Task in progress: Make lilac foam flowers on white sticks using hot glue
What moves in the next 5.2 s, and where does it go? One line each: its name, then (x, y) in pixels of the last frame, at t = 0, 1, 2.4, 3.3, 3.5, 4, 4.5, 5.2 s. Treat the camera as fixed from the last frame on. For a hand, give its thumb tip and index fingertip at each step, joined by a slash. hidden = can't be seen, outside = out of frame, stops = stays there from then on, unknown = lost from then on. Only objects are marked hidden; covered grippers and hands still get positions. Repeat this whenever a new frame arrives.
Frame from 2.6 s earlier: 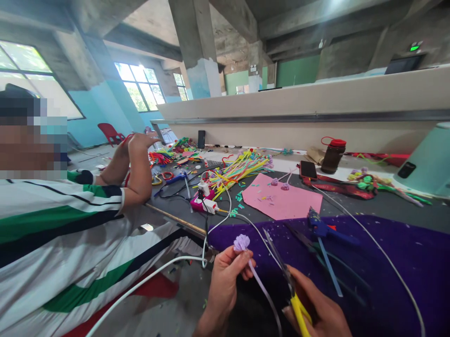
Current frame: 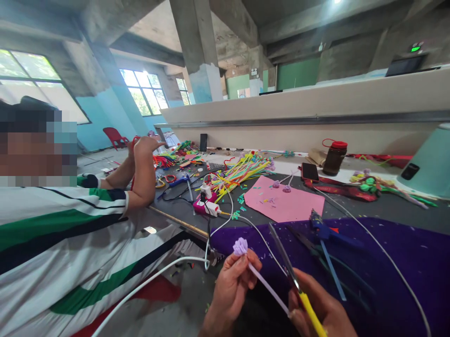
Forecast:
lilac flower on a stem: (241, 248) (254, 254) (249, 249) (248, 249) (248, 250) (249, 250) (247, 252) (247, 255)
scissors with yellow and red handles: (298, 288) (284, 273) (273, 294) (274, 293) (274, 293) (280, 289) (286, 295) (291, 302)
left hand: (248, 256)/(252, 262) (263, 268)/(262, 263) (255, 261)/(254, 261) (258, 261)/(258, 263) (258, 260)/(259, 267) (258, 259)/(260, 261) (257, 261)/(256, 260) (251, 261)/(252, 268)
right hand: (290, 308)/(287, 275) (269, 280)/(270, 258) (276, 310)/(276, 272) (277, 308)/(276, 271) (278, 307)/(277, 270) (286, 305)/(282, 270) (293, 309)/(286, 274) (298, 318)/(293, 280)

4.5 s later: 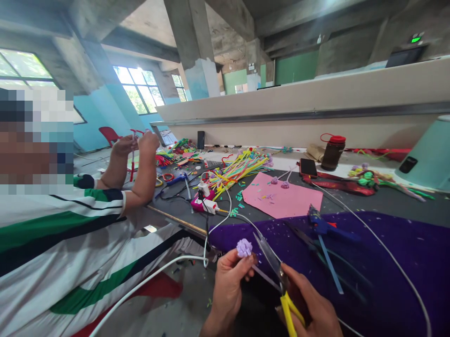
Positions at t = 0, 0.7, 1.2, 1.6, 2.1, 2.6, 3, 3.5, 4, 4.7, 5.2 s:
lilac flower on a stem: (245, 249) (245, 253) (247, 253) (247, 253) (247, 254) (243, 249) (244, 251) (246, 253) (247, 254) (249, 258) (252, 261)
scissors with yellow and red handles: (284, 290) (289, 298) (285, 300) (285, 299) (284, 300) (286, 302) (286, 302) (287, 303) (289, 301) (284, 297) (285, 298)
left hand: (255, 258)/(254, 257) (249, 259)/(250, 265) (251, 261)/(253, 270) (252, 262)/(255, 267) (251, 263)/(257, 264) (247, 258)/(248, 263) (247, 258)/(248, 264) (249, 260)/(250, 270) (250, 262)/(251, 271) (253, 266)/(253, 276) (256, 269)/(256, 278)
right hand: (291, 304)/(284, 270) (296, 313)/(291, 276) (291, 317)/(286, 277) (294, 316)/(287, 277) (291, 315)/(286, 277) (292, 316)/(287, 281) (294, 320)/(288, 281) (295, 317)/(289, 281) (299, 316)/(290, 280) (294, 316)/(285, 276) (292, 316)/(284, 276)

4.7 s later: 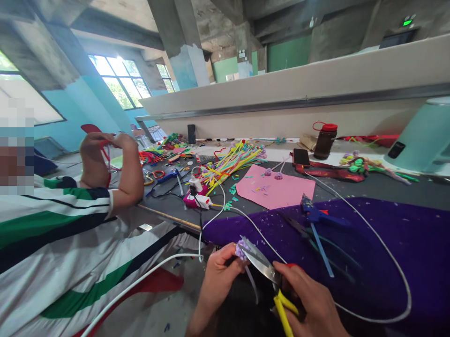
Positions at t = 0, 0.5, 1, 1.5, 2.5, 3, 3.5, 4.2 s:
lilac flower on a stem: (242, 251) (245, 254) (244, 253) (245, 254) (246, 255) (233, 247) (232, 242) (229, 240)
scissors with yellow and red handles: (277, 286) (278, 286) (277, 286) (277, 286) (277, 287) (293, 291) (282, 290) (293, 283)
left hand: (246, 259)/(246, 268) (249, 261)/(250, 270) (249, 262)/(250, 270) (249, 264)/(251, 271) (252, 266)/(256, 272) (239, 255)/(242, 256) (235, 250)/(240, 255) (235, 248)/(238, 248)
right hand: (286, 303)/(277, 266) (285, 303)/(277, 266) (282, 304)/(277, 266) (283, 304)/(278, 268) (282, 307)/(277, 267) (295, 311)/(288, 270) (286, 306)/(279, 271) (292, 297)/(289, 262)

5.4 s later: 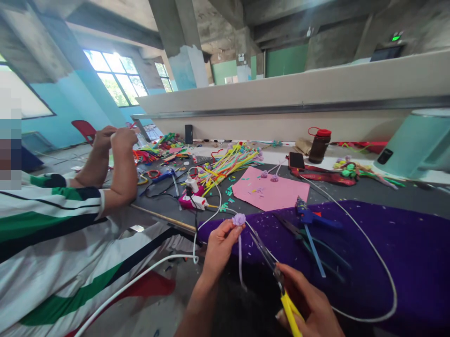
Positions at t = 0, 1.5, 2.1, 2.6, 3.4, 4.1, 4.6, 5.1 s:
lilac flower on a stem: (239, 221) (246, 191) (252, 169) (240, 178) (245, 216) (238, 209) (224, 222) (232, 220)
scissors with yellow and red handles: (283, 287) (282, 296) (285, 295) (354, 312) (390, 237) (383, 221) (362, 234) (328, 256)
dark purple cloth: (334, 253) (340, 250) (329, 242) (337, 243) (329, 247) stops
left hand: (240, 229)/(245, 225) (244, 196)/(242, 195) (249, 173)/(246, 173) (241, 185)/(242, 188) (243, 222)/(242, 221) (240, 216)/(243, 218) (227, 231)/(232, 236) (234, 228)/(240, 235)
right hand: (283, 308)/(277, 268) (284, 318)/(275, 274) (289, 321)/(279, 274) (346, 331)/(333, 282) (387, 235)/(389, 221) (379, 218)/(382, 207) unknown

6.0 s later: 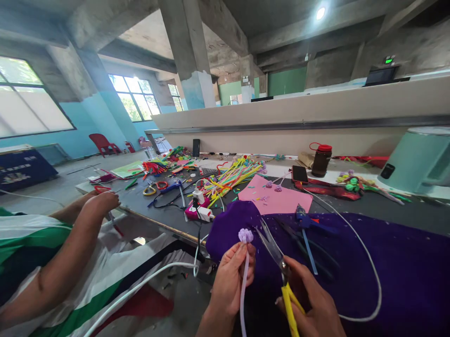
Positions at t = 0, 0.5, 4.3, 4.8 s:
lilac flower on a stem: (245, 237) (245, 238) (270, 253) (263, 258)
scissors with yellow and red handles: (287, 283) (278, 284) (428, 268) (428, 268)
left hand: (249, 246)/(252, 251) (248, 246)/(249, 255) (272, 261)/(273, 265) (269, 268)/(268, 266)
right hand: (287, 296)/(285, 262) (283, 303)/(279, 266) (305, 319)/(299, 318) (289, 295)/(293, 304)

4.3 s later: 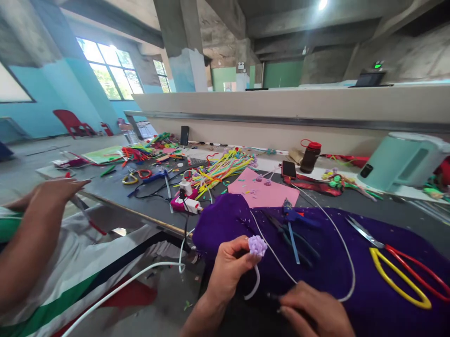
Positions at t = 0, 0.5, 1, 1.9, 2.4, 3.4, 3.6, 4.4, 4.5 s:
lilac flower on a stem: (257, 247) (251, 252) (255, 251) (285, 245) (280, 243) (273, 247) (279, 250) (273, 252) (272, 253)
left hand: (259, 255)/(260, 259) (256, 262)/(255, 260) (260, 260)/(259, 258) (292, 256)/(288, 253) (283, 254)/(282, 254) (279, 261)/(276, 252) (286, 271)/(285, 255) (275, 259)/(280, 269) (274, 259)/(278, 270)
right hand: (287, 307)/(282, 307) (274, 286)/(277, 294) (277, 289)/(275, 294) (286, 264)/(286, 272) (285, 262)/(287, 281) (282, 263)/(276, 268) (284, 262)/(280, 272) (280, 266)/(274, 270) (280, 267)/(272, 268)

